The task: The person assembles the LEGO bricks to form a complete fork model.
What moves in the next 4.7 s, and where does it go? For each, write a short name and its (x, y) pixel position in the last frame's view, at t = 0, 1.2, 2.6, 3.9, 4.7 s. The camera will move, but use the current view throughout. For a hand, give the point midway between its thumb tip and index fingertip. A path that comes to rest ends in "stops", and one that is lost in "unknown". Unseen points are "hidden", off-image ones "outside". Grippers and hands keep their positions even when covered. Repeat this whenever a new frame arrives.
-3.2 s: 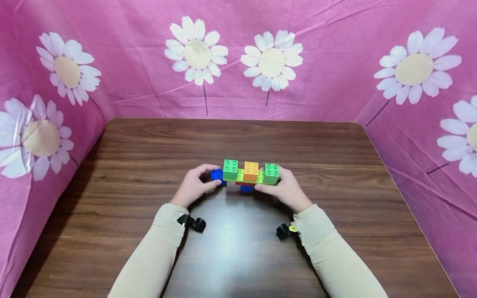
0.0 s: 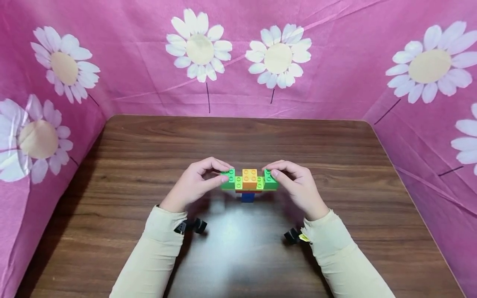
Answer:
blue LEGO brick: (248, 199) (251, 200) (253, 206) (252, 219) (253, 217)
right hand: (274, 172) (278, 171) (286, 172) (278, 173) (277, 174)

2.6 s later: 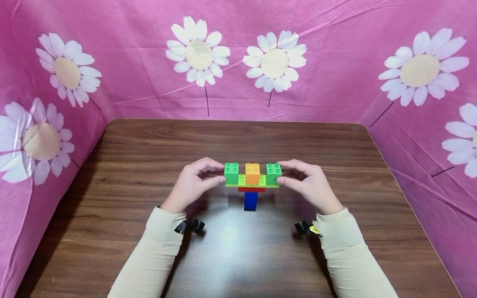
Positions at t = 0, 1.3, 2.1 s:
blue LEGO brick: (250, 206) (250, 220) (251, 217)

